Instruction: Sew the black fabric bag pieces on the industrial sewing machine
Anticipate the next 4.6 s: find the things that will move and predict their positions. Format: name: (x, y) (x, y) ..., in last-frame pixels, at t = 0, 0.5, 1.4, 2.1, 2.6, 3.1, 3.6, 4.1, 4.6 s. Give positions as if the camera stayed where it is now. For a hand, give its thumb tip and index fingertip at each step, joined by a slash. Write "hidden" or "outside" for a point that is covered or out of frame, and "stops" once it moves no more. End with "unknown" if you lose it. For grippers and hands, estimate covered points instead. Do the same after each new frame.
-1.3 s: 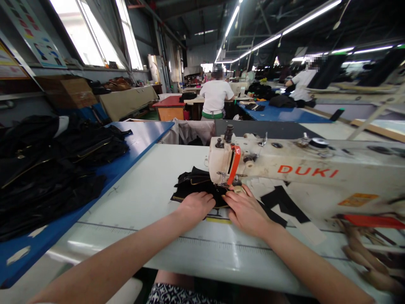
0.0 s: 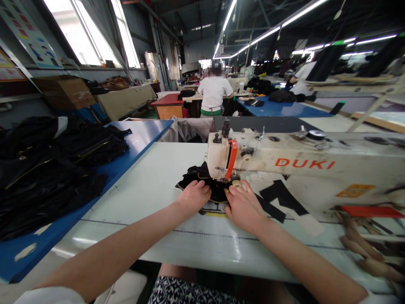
small black fabric strip: (272, 210) (272, 210) (260, 218) (217, 223) (216, 200) (215, 192) (216, 194) stops
left hand: (208, 195)/(209, 194) (206, 203)/(215, 193) (222, 233)/(237, 222) (207, 213)/(209, 213) (213, 194)/(213, 196) (213, 186)/(212, 189) stops
right hand: (227, 203)/(225, 194) (238, 214)/(228, 201) (278, 229)/(274, 230) (223, 224)/(220, 227) (222, 214)/(215, 214) (229, 201)/(221, 197) (230, 203)/(220, 201) (226, 217)/(215, 202) (223, 212)/(215, 199)

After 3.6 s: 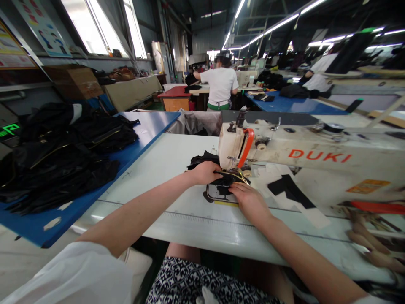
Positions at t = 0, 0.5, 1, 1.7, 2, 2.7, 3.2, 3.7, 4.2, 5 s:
left hand: (221, 176)/(219, 179) (221, 177)/(220, 179) (220, 176)/(221, 178) (221, 182)/(222, 182) (221, 180)/(222, 180) (221, 175)/(224, 175) (222, 185)/(224, 187) (221, 191)/(225, 188) stops
right hand: (237, 193)/(228, 191) (234, 205)/(224, 191) (231, 201)/(223, 188) (232, 200)/(223, 189) (233, 200)/(224, 188) (234, 200)/(224, 188) (234, 200)/(223, 189) (237, 201)/(228, 198) (234, 189)/(229, 186) (234, 187)/(228, 183)

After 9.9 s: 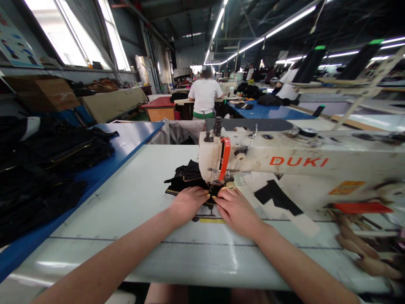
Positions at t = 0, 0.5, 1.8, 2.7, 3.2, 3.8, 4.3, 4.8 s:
black fabric bag piece with gold zipper: (192, 180) (192, 179) (193, 178) (191, 177) (191, 176) (191, 174) (191, 176) (177, 181)
left hand: (205, 202)/(210, 197) (204, 202)/(211, 197) (203, 202)/(211, 198) (203, 198)/(210, 196) (203, 197)/(210, 194) (203, 195)/(210, 193) (203, 196)/(210, 194) (193, 192)/(193, 195)

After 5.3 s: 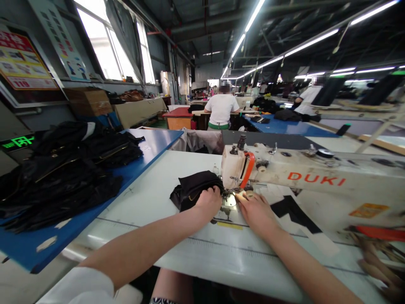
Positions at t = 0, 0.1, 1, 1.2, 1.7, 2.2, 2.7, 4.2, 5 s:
black fabric bag piece with gold zipper: (197, 188) (198, 185) (187, 181) (175, 180) (153, 207) (160, 234) (171, 240) (138, 290) (179, 283)
left hand: (216, 197)/(217, 195) (216, 194)/(217, 193) (198, 179)/(201, 180) (184, 177)/(188, 178) (159, 210)/(168, 206) (160, 258)/(171, 241) (157, 261)/(163, 230) (137, 259)/(159, 251) outside/(184, 280)

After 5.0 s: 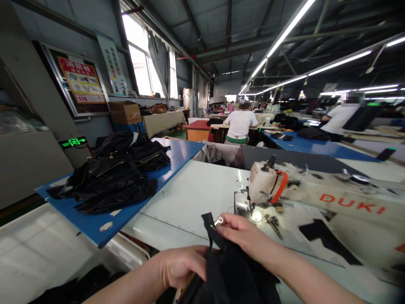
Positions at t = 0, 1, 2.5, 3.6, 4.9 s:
black fabric bag piece with gold zipper: (228, 270) (224, 278) (222, 294) outside (237, 300)
left hand: (215, 285)/(230, 272) (216, 295)/outside outside/(231, 300) (220, 281)/(229, 285) (225, 256)/(225, 261)
right hand: (214, 226)/(217, 232) (264, 275)/(262, 282) (239, 288)/(229, 285) (237, 287)/(223, 282) (238, 261)/(235, 273)

